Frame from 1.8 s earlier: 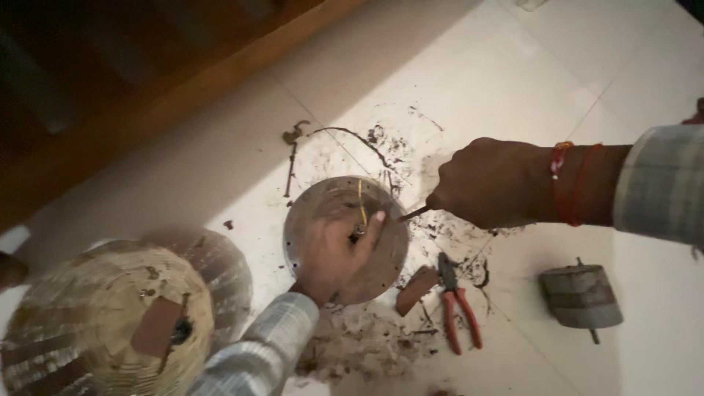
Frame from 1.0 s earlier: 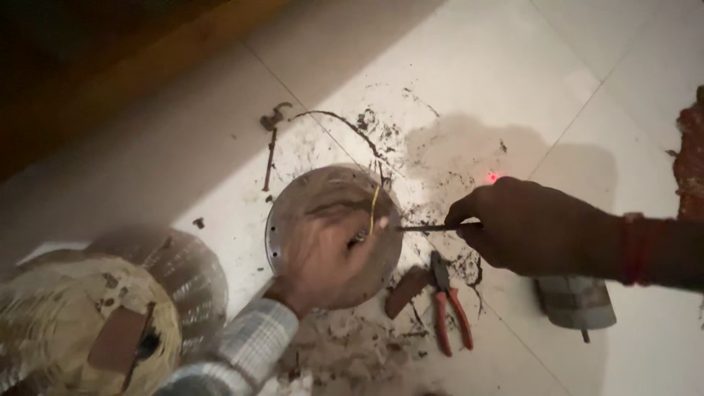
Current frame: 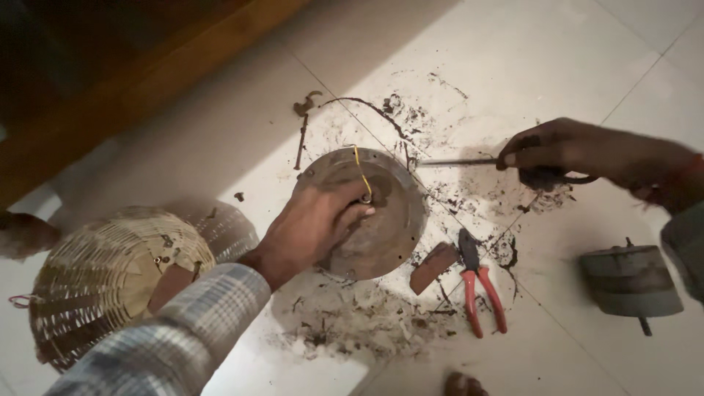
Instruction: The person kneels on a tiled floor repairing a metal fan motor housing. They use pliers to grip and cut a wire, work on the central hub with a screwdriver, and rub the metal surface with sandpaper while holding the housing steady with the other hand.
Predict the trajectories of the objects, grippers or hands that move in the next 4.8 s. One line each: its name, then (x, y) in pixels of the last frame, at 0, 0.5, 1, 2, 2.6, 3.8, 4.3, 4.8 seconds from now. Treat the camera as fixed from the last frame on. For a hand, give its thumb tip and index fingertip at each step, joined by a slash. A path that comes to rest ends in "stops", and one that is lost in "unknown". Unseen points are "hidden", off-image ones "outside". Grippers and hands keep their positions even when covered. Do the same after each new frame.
metal rod with loop handle: (500, 163) (448, 168) (438, 173) stops
left hand: (371, 211)/(372, 193) (367, 212)/(365, 197) (370, 209)/(370, 192) (363, 219)/(362, 204) (357, 228)/(361, 213) (360, 219)/(358, 202) (358, 217)/(362, 195) (363, 189)/(347, 197)
right hand: (503, 162)/(503, 171) (439, 176)/(446, 172) (393, 168)/(391, 173) (354, 161)/(361, 164) (397, 269)/(398, 284) (420, 214)/(414, 229) (385, 173)/(387, 160) (362, 159)/(366, 177)

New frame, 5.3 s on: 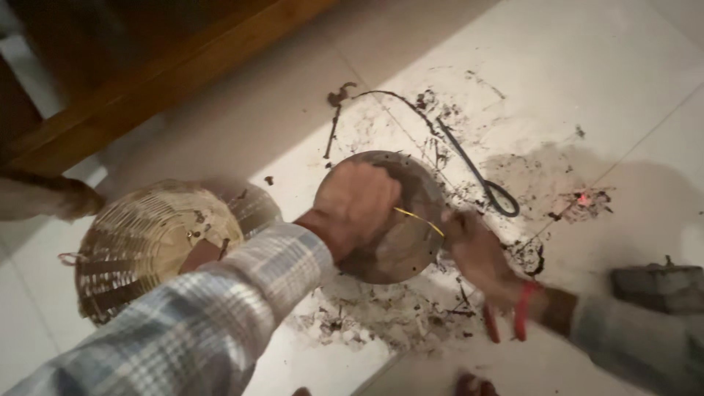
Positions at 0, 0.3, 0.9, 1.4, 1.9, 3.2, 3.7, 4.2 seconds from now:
round metal fan motor housing: (381, 218) (383, 217) (378, 212) (373, 206) (376, 196) (377, 197) (380, 200) (384, 200)
left hand: (385, 203)/(373, 210) (404, 208)/(365, 206) (403, 194)/(369, 202) (394, 185)/(364, 190) (395, 182)/(356, 188) (407, 179)/(372, 192) (407, 183)/(372, 199) (390, 211)/(370, 171)
right hand: (448, 216)/(448, 228) (401, 159)/(409, 170) (434, 196)/(432, 220) (418, 242)/(403, 249) (393, 130)/(404, 134) (403, 134)/(411, 173) (446, 208)/(428, 226) (428, 166)/(429, 178)

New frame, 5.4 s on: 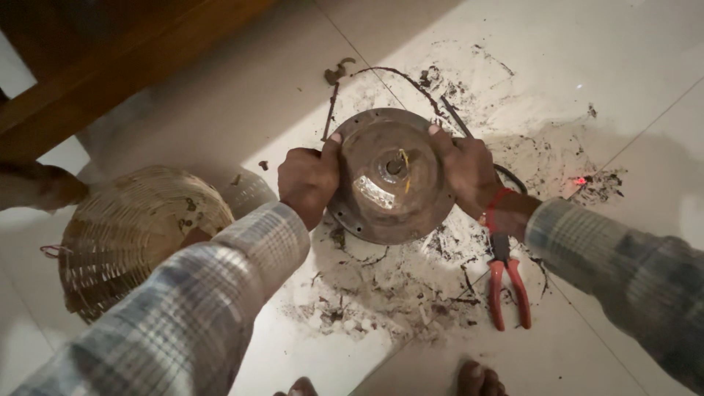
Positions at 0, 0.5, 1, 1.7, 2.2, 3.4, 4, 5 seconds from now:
red-handled pliers: (506, 272) (506, 272) (506, 272) (506, 272) (506, 272) (495, 277) (465, 225) (477, 258)
left hand: (338, 135)/(328, 170) (334, 131)/(322, 165) (334, 134)/(321, 167) (334, 134)/(323, 170) (330, 143)/(323, 166) (332, 164)/(328, 195) (330, 164)/(323, 192) (331, 167)/(321, 186)
right hand: (431, 129)/(442, 167) (434, 124)/(445, 164) (432, 129)/(441, 167) (431, 126)/(446, 165) (437, 126)/(429, 162) (487, 219)/(504, 203) (471, 152)/(472, 143) (472, 229)/(471, 213)

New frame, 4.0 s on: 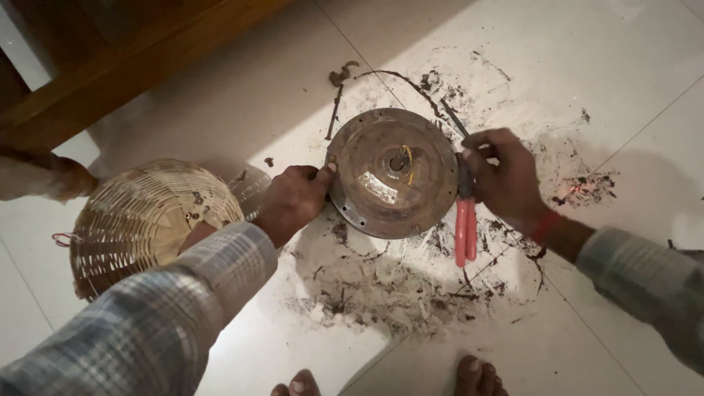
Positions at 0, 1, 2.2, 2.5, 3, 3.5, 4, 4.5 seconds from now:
red-handled pliers: (465, 207) (481, 220) (440, 120) (452, 88) (459, 161) (419, 82) (402, 111) (399, 122)
left hand: (332, 163)/(325, 191) (333, 166)/(323, 186) (336, 160)/(327, 186) (335, 161)/(326, 191) (340, 158)/(329, 182) (340, 161)/(331, 185) (341, 164)/(339, 182) (339, 165)/(336, 180)
right hand: (469, 154)/(470, 146) (470, 227)/(469, 212) (448, 65)/(445, 63) (495, 9)/(474, 37) (452, 110)/(446, 104) (451, 30)/(428, 66) (402, 66)/(391, 72) (393, 86)/(388, 87)

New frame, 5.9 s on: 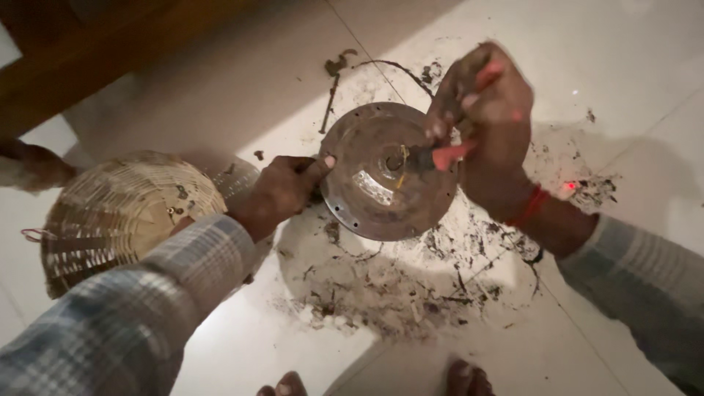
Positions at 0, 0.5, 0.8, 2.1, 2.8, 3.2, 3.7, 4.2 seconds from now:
red-handled pliers: (456, 143) (466, 136) (463, 141) (457, 103) (489, 156) (413, 213) (358, 205) (335, 183)
right hand: (469, 82)/(466, 80) (476, 89)/(478, 80) (472, 107)/(474, 90) (494, 41)/(482, 51) (521, 110)/(507, 93) (396, 177)/(392, 165) (322, 178)/(348, 173) (325, 134)/(336, 138)

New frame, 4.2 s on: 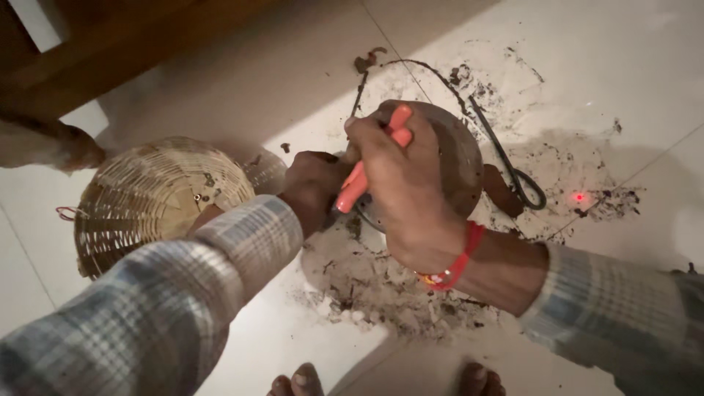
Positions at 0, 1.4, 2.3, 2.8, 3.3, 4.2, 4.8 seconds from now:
round metal fan motor housing: (424, 165) (411, 170) (411, 170) (411, 170) (415, 168) (407, 177) (403, 182)
red-handled pliers: (361, 179) (409, 140) (417, 152) (447, 119) (439, 129) (425, 147) (435, 132)
left hand: (360, 155)/(347, 184) (282, 53)/(299, 67) (282, 69)/(300, 84) (307, 90)/(324, 99) (373, 125)/(374, 142) (360, 132)/(349, 138) (356, 132)/(339, 146)
right hand: (354, 130)/(364, 135) (446, 46)/(437, 92) (474, 74)/(440, 92) (506, 53)/(481, 104) (501, 87)/(474, 92) (477, 127)/(471, 113) (442, 154)/(444, 97)

